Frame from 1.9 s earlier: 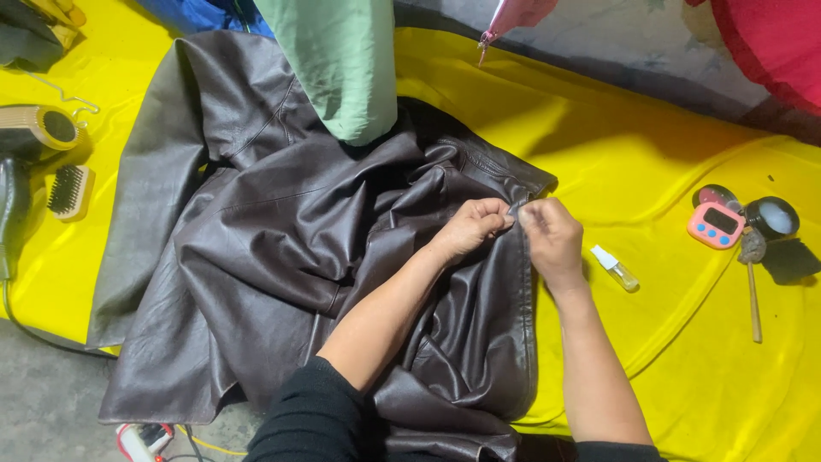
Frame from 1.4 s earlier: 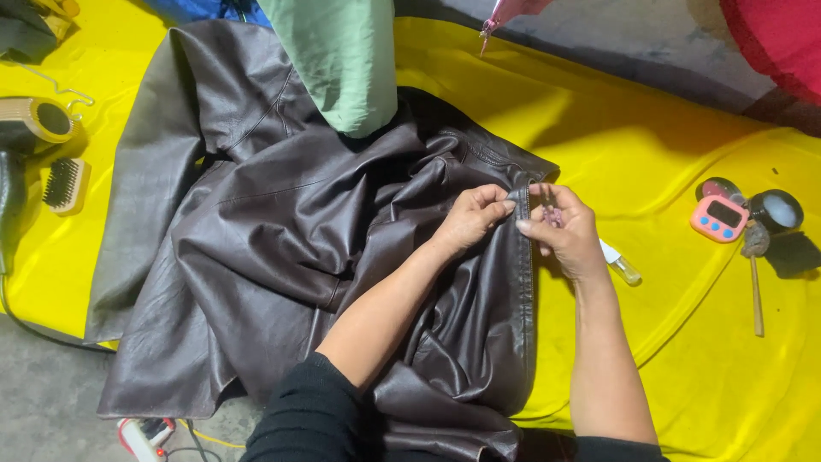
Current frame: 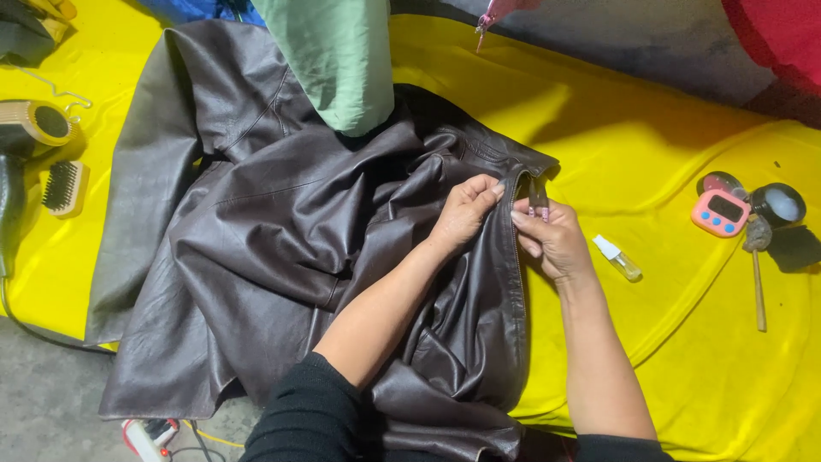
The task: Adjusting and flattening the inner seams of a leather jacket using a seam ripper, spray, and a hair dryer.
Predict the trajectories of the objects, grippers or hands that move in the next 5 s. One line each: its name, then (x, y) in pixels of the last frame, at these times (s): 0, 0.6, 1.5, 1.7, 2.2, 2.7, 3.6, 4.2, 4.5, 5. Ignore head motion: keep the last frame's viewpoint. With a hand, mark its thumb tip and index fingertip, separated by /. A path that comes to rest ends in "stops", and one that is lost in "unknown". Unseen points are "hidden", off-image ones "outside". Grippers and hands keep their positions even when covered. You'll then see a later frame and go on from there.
pink thread snips: (539, 203) (528, 204) (551, 200) (555, 196) (551, 207) (566, 197) (562, 194) (565, 196) (570, 195) (562, 196)
left hand: (501, 186)/(505, 191) (506, 187)/(492, 179) (519, 225)/(518, 209) (514, 220)/(516, 206) (519, 228)/(522, 212) (524, 219)/(513, 204) (518, 216)/(518, 220) (527, 218)/(524, 222) (521, 212)/(524, 216) (533, 236)/(527, 228)
right hand: (513, 216)/(512, 209) (506, 221)/(508, 198) (519, 210)/(532, 194) (521, 207)/(531, 190) (533, 205)/(539, 190) (532, 206)/(555, 176) (534, 204)/(547, 185) (530, 198)/(557, 175) (537, 201)/(549, 181) (534, 197)/(549, 187)

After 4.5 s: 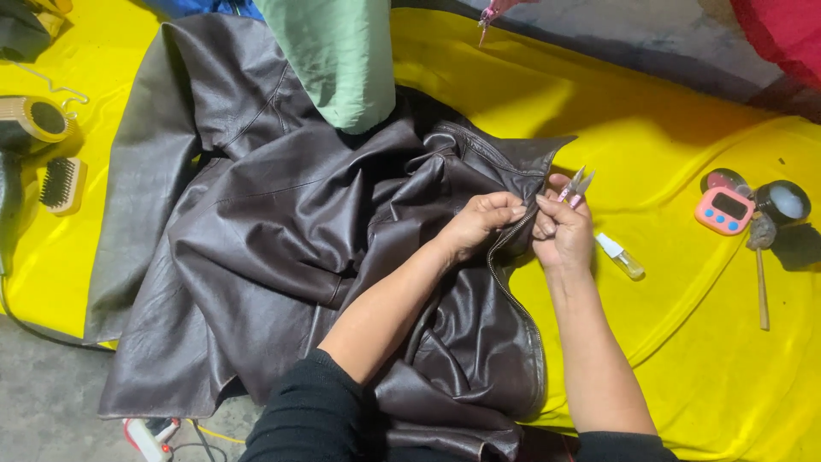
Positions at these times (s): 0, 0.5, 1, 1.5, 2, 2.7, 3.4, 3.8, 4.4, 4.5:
pink thread snips: (573, 191) (565, 193) (543, 208) hidden hidden (556, 194) (551, 193) (555, 193) stops
left hand: (524, 209)/(526, 213) (535, 233)/(529, 225) (517, 209)/(516, 205) (519, 213)/(518, 205) (518, 215)/(518, 208) (521, 206)/(516, 203) (515, 202)/(516, 208) (524, 216)/(521, 212) (511, 203)/(511, 200) (513, 204)/(512, 199)
right hand: (539, 198)/(552, 178) (536, 194)/(552, 184) (525, 220)/(528, 194) (524, 214)/(529, 192) (539, 196)/(547, 189) (529, 196)/(533, 185) (525, 194)/(528, 192) (530, 194)/(534, 198) (522, 207)/(524, 186) (520, 210)/(523, 188)

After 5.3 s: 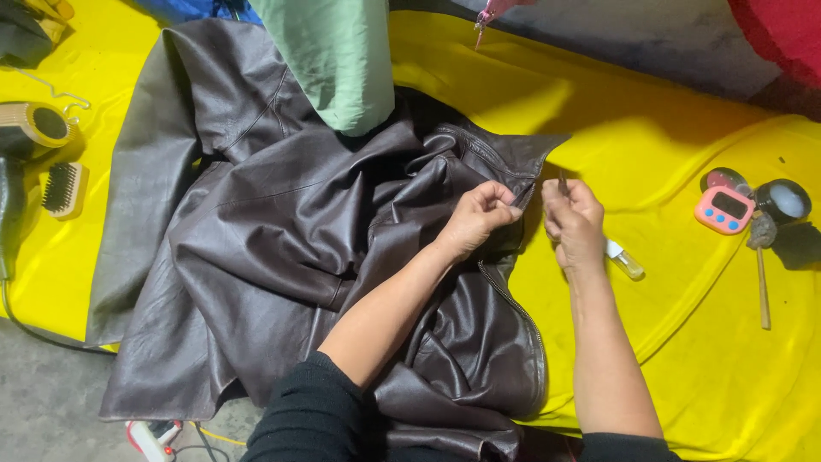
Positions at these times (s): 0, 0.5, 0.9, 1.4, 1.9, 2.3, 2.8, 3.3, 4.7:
pink thread snips: (563, 189) (553, 205) (577, 191) (553, 210) (557, 195) (546, 218) (544, 228) (542, 239) (542, 240)
left hand: (519, 214)/(515, 202) (529, 229)/(524, 205) (541, 241)/(520, 241) (508, 201)/(507, 211) (524, 225)/(525, 224) (514, 222)/(517, 219) (512, 222)/(512, 220) (511, 222)/(513, 221) (516, 225)/(508, 226)
right hand: (545, 187)/(546, 181) (524, 203)/(542, 183) (549, 199)/(562, 168) (526, 217)/(543, 167) (530, 206)/(545, 170) (518, 231)/(528, 180) (541, 208)/(529, 185) (522, 235)/(528, 207) (515, 239)/(534, 225)

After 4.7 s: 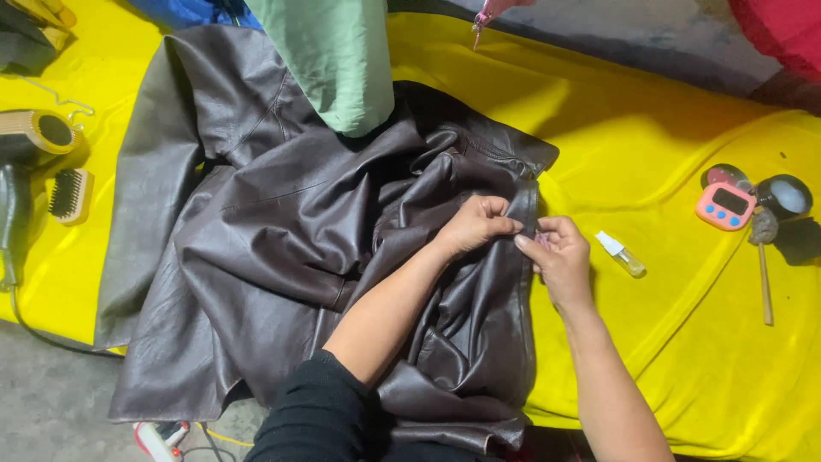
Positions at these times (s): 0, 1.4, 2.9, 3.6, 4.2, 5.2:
dark brown leather jacket: (344, 255) (351, 254) (348, 260) (352, 270) (351, 248) (356, 249)
pink thread snips: (541, 239) (482, 196) (598, 170) (611, 191) stops
left hand: (516, 223)/(507, 224) (462, 244)/(438, 207) (514, 314)/(528, 271) (398, 235)/(388, 166) (407, 234)/(400, 164) (404, 266)/(425, 212)
right hand: (515, 237)/(534, 223) (459, 163)/(448, 165) (597, 171)/(608, 157) (466, 238)/(468, 219) (432, 183)/(442, 149) (469, 217)/(489, 178)

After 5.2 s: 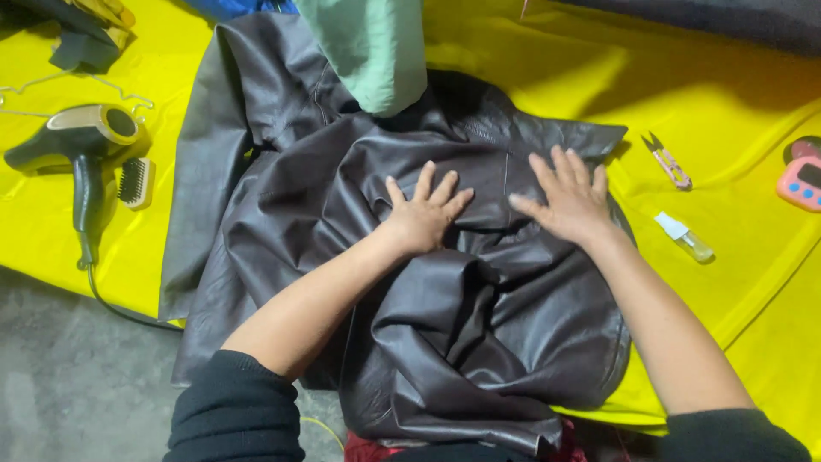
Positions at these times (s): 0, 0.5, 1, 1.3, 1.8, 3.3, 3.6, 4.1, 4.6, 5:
dark brown leather jacket: (395, 231) (386, 226) (387, 223) (387, 223) (387, 223) (418, 270) (414, 351) (407, 306) (407, 272) (405, 276)
black and gold hair dryer: (85, 139) (85, 139) (131, 110) (82, 122) (16, 139) (453, 217) (536, 295) (327, 233) (339, 230) (458, 220)
left hand: (443, 250)/(465, 195) (462, 221)/(449, 154) (159, 172)/(129, 163) (130, 175)/(103, 188) (68, 199)/(55, 216) (351, 323)/(360, 307) (397, 375)/(429, 336) (275, 366)/(308, 354) (313, 321)/(336, 284) (375, 299)/(395, 290)
right hand: (512, 200)/(533, 158) (487, 247)/(497, 190) (521, 255)/(536, 201) (507, 262)/(519, 206) (487, 262)/(499, 207) (518, 208)/(526, 164) (514, 230)/(520, 170) (536, 290)/(515, 273) (476, 240)/(483, 192) (555, 170)/(585, 139)

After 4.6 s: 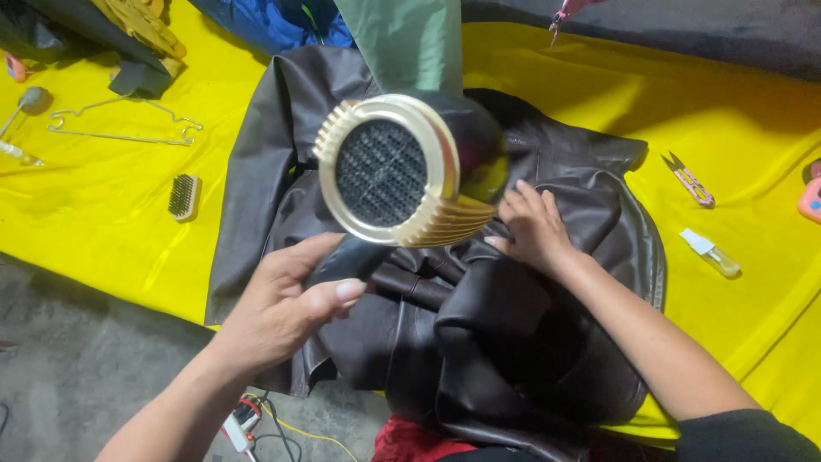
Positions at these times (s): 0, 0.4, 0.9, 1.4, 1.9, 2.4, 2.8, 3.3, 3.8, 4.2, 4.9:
dark brown leather jacket: (430, 263) (425, 271) (429, 236) (381, 225) (437, 276) (432, 257) (424, 243) (404, 217) (404, 217) (404, 217) (439, 266)
black and gold hair dryer: (408, 173) (504, 162) (386, 112) (492, 191) (417, 193) (353, 178) (246, 177) (226, 94) (118, 144) (102, 160) (119, 158)
left hand: (357, 285)/(373, 260) (411, 267)/(425, 265) (350, 231)/(361, 227) (404, 292)/(429, 276) (349, 296)/(361, 270) (317, 304)/(349, 262) (261, 305)/(281, 242) (217, 186)/(208, 163) (137, 189)/(117, 197) (137, 201)/(112, 219) (382, 284)/(382, 227)
right hand: (490, 244)/(497, 199) (564, 180)/(591, 152) (484, 168)/(506, 128) (543, 171)/(546, 131) (550, 273)/(544, 232) (470, 185)/(475, 147) (445, 230)/(425, 189) (574, 247)/(592, 196) (559, 257)/(572, 209) (542, 246)/(560, 195) (530, 290)/(526, 294)

